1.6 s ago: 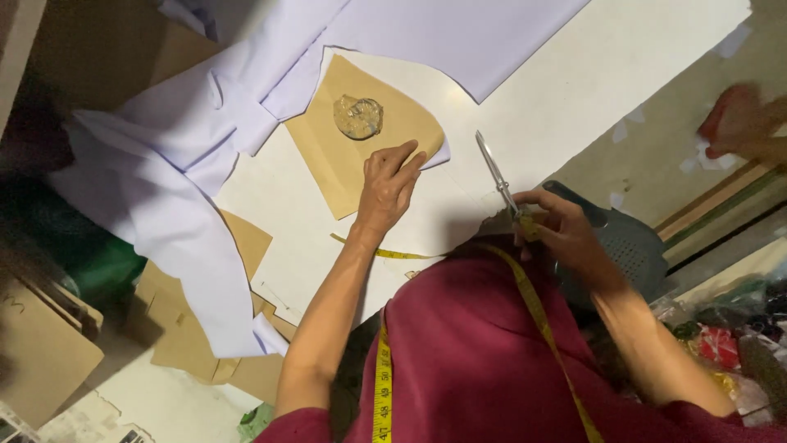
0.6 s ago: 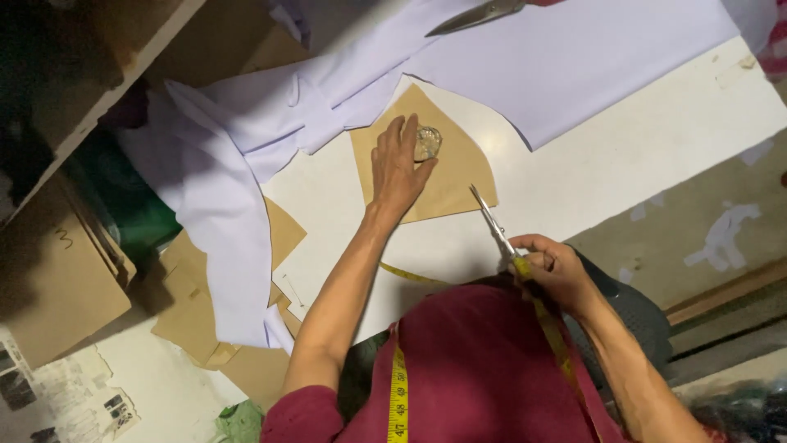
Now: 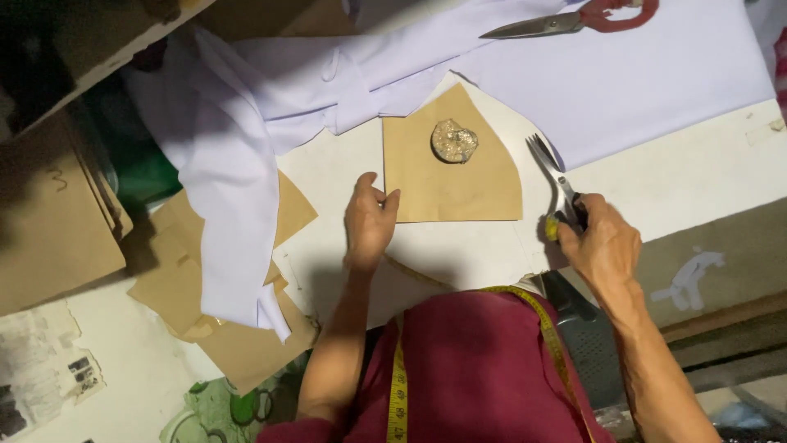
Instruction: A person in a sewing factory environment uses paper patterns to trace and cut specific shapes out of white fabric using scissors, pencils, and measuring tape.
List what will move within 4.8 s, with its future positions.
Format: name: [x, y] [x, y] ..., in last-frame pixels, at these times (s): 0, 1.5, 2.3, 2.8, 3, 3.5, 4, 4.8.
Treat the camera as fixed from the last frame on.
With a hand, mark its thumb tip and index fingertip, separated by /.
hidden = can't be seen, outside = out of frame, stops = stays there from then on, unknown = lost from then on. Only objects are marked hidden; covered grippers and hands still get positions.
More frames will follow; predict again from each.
yellow-and-black-handled scissors: [564, 188] [550, 186] [561, 193] [550, 263] [541, 265] [534, 243] [534, 239] [529, 230]
tan paper pattern: [449, 166] [253, 176] [267, 178] stops
round stone weight: [454, 141] [308, 183] [317, 185] stops
cut white fabric piece: [466, 193] [466, 193] [466, 193] [466, 193] [466, 193] [415, 160] stops
left hand: [394, 191]/[373, 176] [259, 213]/[215, 214] [483, 178]/[460, 144] [486, 181]/[460, 144] [492, 185]/[465, 144] [502, 199]/[472, 145] stops
right hand: [561, 228]/[580, 209] [317, 197]/[310, 172] [569, 228]/[586, 207] [563, 297]/[554, 266] [555, 291]/[540, 267] [535, 280]/[532, 249] [530, 276]/[528, 250] [530, 261]/[532, 233]

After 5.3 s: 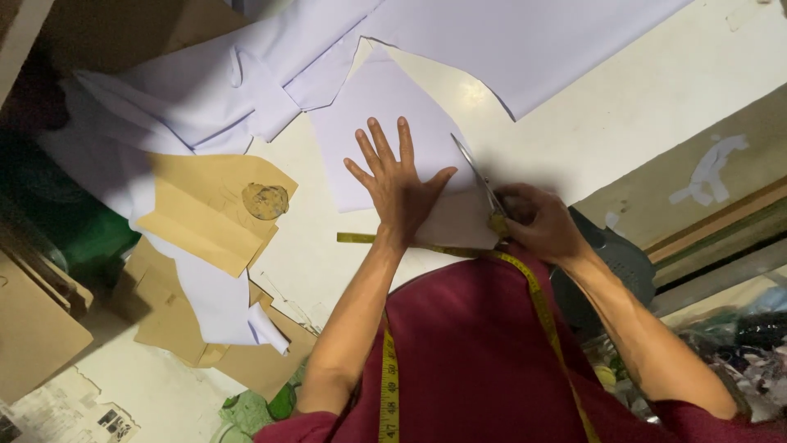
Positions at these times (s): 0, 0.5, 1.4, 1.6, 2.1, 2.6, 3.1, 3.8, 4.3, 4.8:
yellow-and-black-handled scissors: [488, 190] [485, 177] [466, 156] [467, 151] [461, 146] [450, 140] [438, 133] [423, 114] [416, 107] [407, 100]
right hand: [501, 225]/[494, 188] [504, 208]/[491, 176] [474, 193]/[475, 156] [472, 190]/[475, 156] [478, 182]/[467, 148] [470, 177]/[461, 148] [459, 167]/[446, 139] [442, 150]/[431, 126] [435, 141]/[425, 120] [425, 140]/[414, 112]

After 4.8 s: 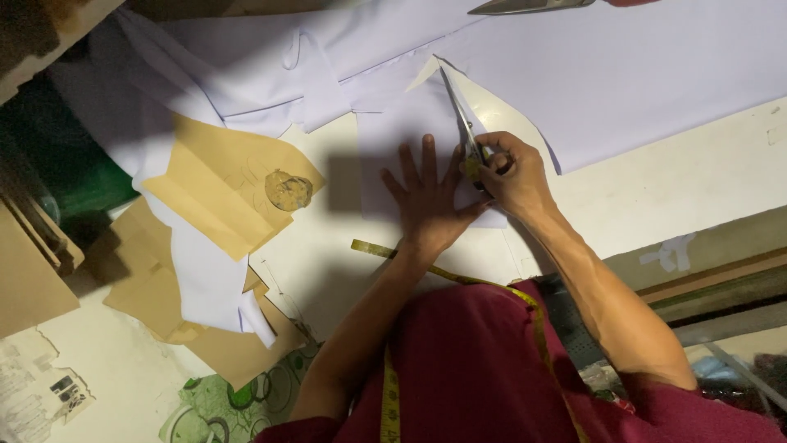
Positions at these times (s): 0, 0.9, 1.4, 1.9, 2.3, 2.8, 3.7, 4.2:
yellow-and-black-handled scissors: [467, 128] [467, 124] [526, 138] [524, 148] stops
cut white fabric piece: [428, 156] [425, 157] [395, 192] [394, 197] [388, 199] [412, 195] [414, 179] [434, 176]
left hand: [488, 206]/[460, 148] [486, 200]/[460, 148] [434, 223]/[418, 187] [427, 149]/[423, 143] [425, 156]/[415, 147] [431, 138]/[425, 134] [428, 122]/[427, 123] [445, 125]/[440, 127]
right hand: [477, 172]/[473, 142] [482, 165]/[476, 141] [540, 180]/[546, 168] [465, 208]/[477, 203] [463, 203]/[471, 199] [543, 204]/[546, 201] outside outside

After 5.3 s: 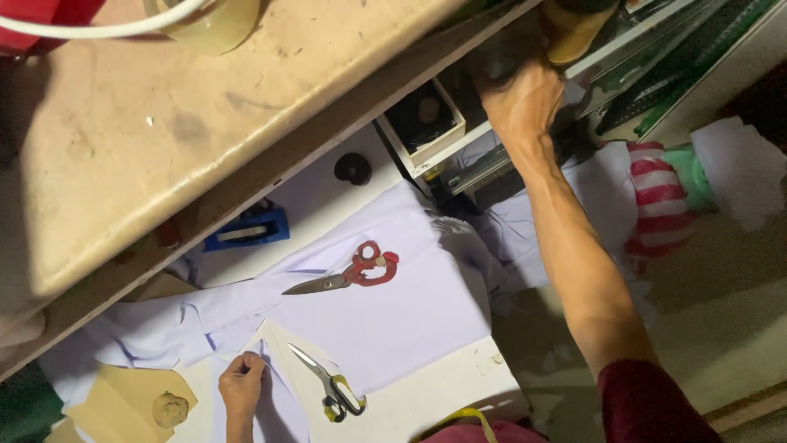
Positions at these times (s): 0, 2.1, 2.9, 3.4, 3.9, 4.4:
cut white fabric piece: [261, 400] [226, 414] [214, 424] stops
yellow pencil: hidden [346, 405] [215, 442] [217, 428] [222, 432] [225, 389]
left hand: [258, 365]/[259, 371] [214, 413]/[214, 414] [203, 437]/[196, 425] [207, 440]/[198, 424] [205, 441]/[196, 424] [221, 393]/[215, 381]
right hand: [482, 70]/[505, 99] [330, 355]/[339, 376] [196, 440]/[218, 434] [208, 432]/[213, 432] [214, 434]/[217, 438] [217, 388]/[218, 393]

